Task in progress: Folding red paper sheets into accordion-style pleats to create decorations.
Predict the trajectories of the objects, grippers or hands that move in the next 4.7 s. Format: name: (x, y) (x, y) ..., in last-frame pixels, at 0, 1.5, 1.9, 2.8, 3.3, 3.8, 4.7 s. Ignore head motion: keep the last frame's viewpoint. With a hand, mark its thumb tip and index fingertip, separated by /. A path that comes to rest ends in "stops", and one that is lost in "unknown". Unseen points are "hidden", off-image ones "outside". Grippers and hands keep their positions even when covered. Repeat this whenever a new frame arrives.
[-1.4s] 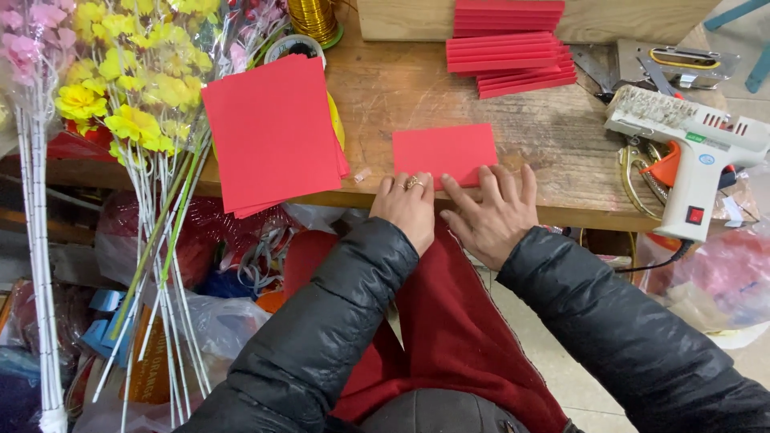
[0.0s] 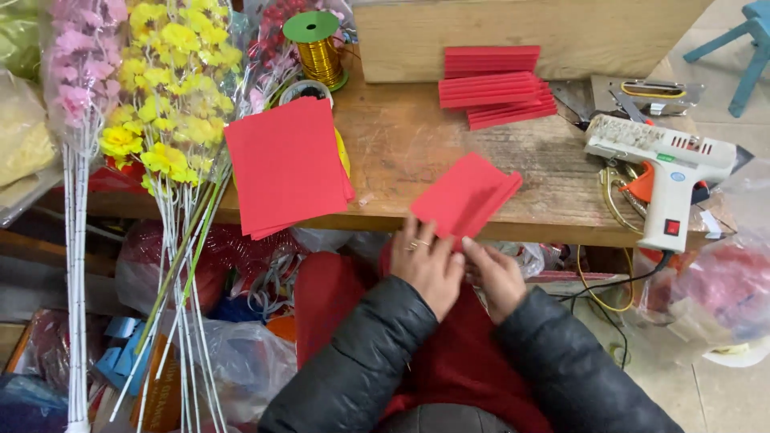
red paper sheet with accordion pleats: (464, 201) (431, 178) (430, 180) (429, 178) (428, 180) (432, 183) (464, 180)
left hand: (460, 255)/(453, 237) (426, 201)/(423, 192) (427, 203)/(426, 196) (425, 229)/(422, 192) (459, 246)/(441, 197) (411, 242)/(385, 201) (431, 192)/(437, 182)
right hand: (460, 239)/(461, 246) (460, 190)/(466, 184) (457, 192)/(463, 187) (440, 218)/(440, 193) (472, 218)/(469, 193) (479, 217)/(491, 187) (488, 186)/(484, 158)

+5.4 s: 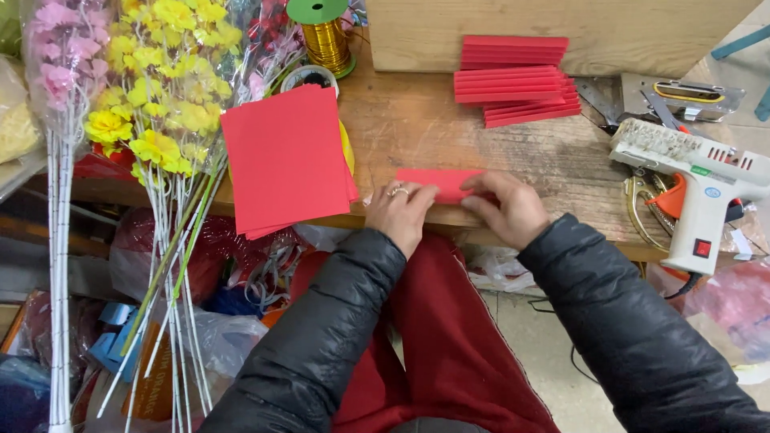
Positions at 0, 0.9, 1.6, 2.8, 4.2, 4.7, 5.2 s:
red paper sheet with accordion pleats: (444, 185) (445, 186) (446, 186) (445, 187) (518, 222) (490, 215) (477, 181)
left hand: (433, 201)/(438, 190) (432, 204)/(429, 196) (426, 209)/(430, 197) (430, 225)/(430, 193) (473, 196)/(452, 159) (484, 222)/(486, 195) (453, 193)/(464, 183)
right hand: (460, 199)/(460, 184) (464, 195)/(468, 192) (464, 197)/(465, 195) (465, 223)/(462, 198) unknown

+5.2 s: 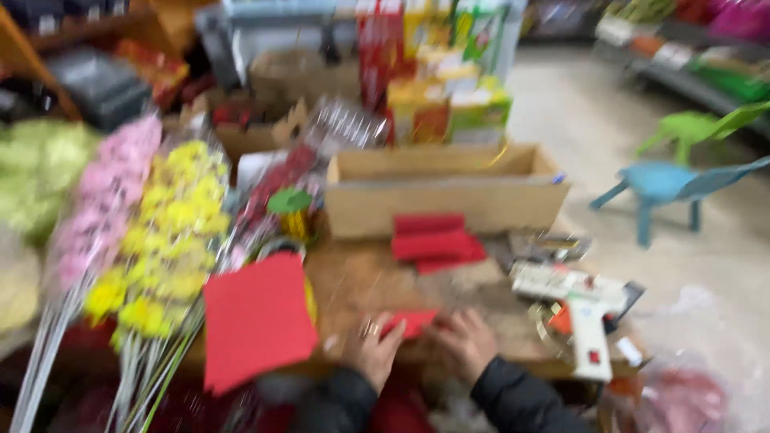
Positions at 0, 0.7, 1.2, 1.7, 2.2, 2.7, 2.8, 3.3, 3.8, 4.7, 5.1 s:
red paper sheet with accordion pleats: (411, 324) (402, 337) (402, 336) (403, 335) (395, 336) (392, 332) (392, 332) (397, 337) (397, 338) (421, 380) (413, 360)
left hand: (396, 336)/(403, 326) (389, 351)/(387, 340) (391, 347)/(391, 342) (394, 345)/(389, 340) (398, 381)/(382, 342) (399, 387)/(379, 340) (397, 388)/(379, 339) (428, 396)/(407, 336) (387, 394)/(354, 339) (419, 396)/(396, 316) (399, 370)/(397, 359)
right hand: (430, 344)/(423, 328) (420, 341)/(423, 331) (418, 341)/(420, 334) (416, 343)/(419, 336) (409, 362)/(403, 340) (390, 365)/(386, 343) (388, 362)/(383, 342) (439, 366)/(428, 342) (445, 365)/(433, 339) (436, 390)/(430, 364) (431, 384)/(422, 346)

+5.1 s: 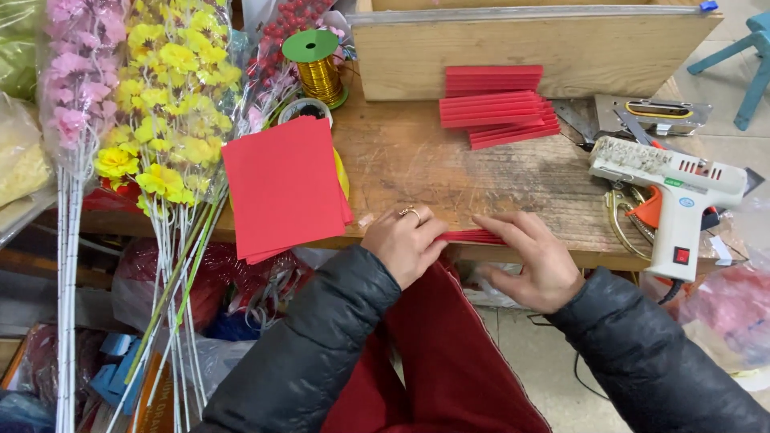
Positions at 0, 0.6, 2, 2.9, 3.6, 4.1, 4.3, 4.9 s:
red paper sheet with accordion pleats: (463, 237) (446, 216) (442, 213) (438, 208) (446, 311) (414, 409) (415, 409) (333, 391)
left hand: (446, 246)/(444, 235) (426, 225)/(434, 216) (431, 218)/(429, 215) (426, 219)/(426, 202) (429, 327)/(400, 251) (420, 402)/(398, 355) (427, 408)/(403, 352) (345, 370)/(315, 326)
right hand: (481, 262)/(476, 224) (462, 227)/(462, 221) (459, 215)/(460, 205) (458, 215)/(461, 208) (456, 321)/(451, 301) (428, 410)/(419, 396) (425, 410)/(422, 407) outside

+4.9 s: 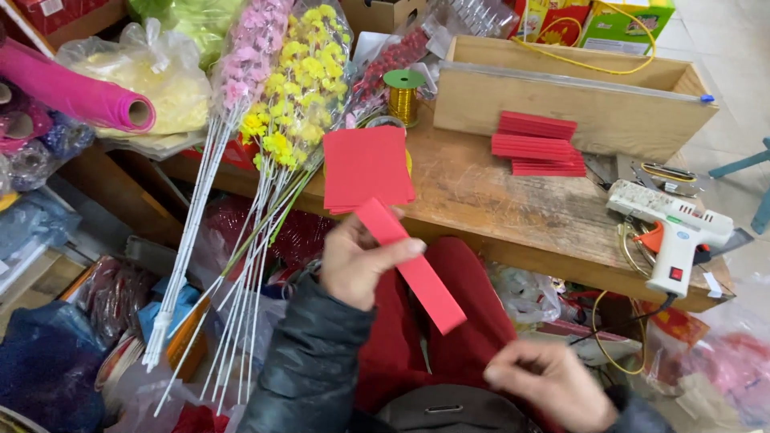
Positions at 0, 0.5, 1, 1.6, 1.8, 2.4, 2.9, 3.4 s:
red paper sheet with accordion pleats: (410, 266) (452, 308) (477, 322) (494, 223) (490, 223) (492, 222) (492, 223) (499, 241)
left hand: (424, 249)/(406, 222) (459, 283)/(446, 272) (445, 277)/(440, 224) (478, 221)/(482, 215) (474, 219)/(478, 214) (469, 225)/(474, 226) (465, 239)/(476, 228) (488, 244)/(487, 239)
right hand: (491, 370)/(493, 370) (463, 329)/(484, 354) (490, 337)/(512, 353) (510, 219)/(510, 218) (510, 218)/(512, 216) (516, 230)/(511, 225) (494, 228)/(505, 221) (498, 249)/(504, 236)

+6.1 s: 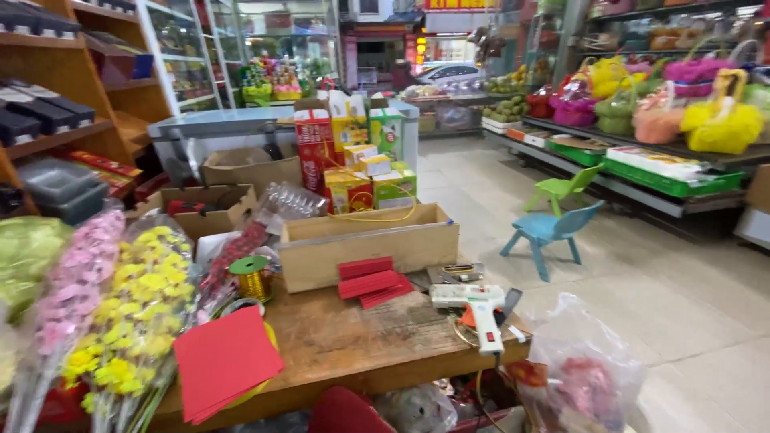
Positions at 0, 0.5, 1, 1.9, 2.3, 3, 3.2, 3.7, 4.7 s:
red paper sheet with accordion pleats: hidden hidden hidden (350, 417) (353, 414) (366, 432) (370, 429) outside outside

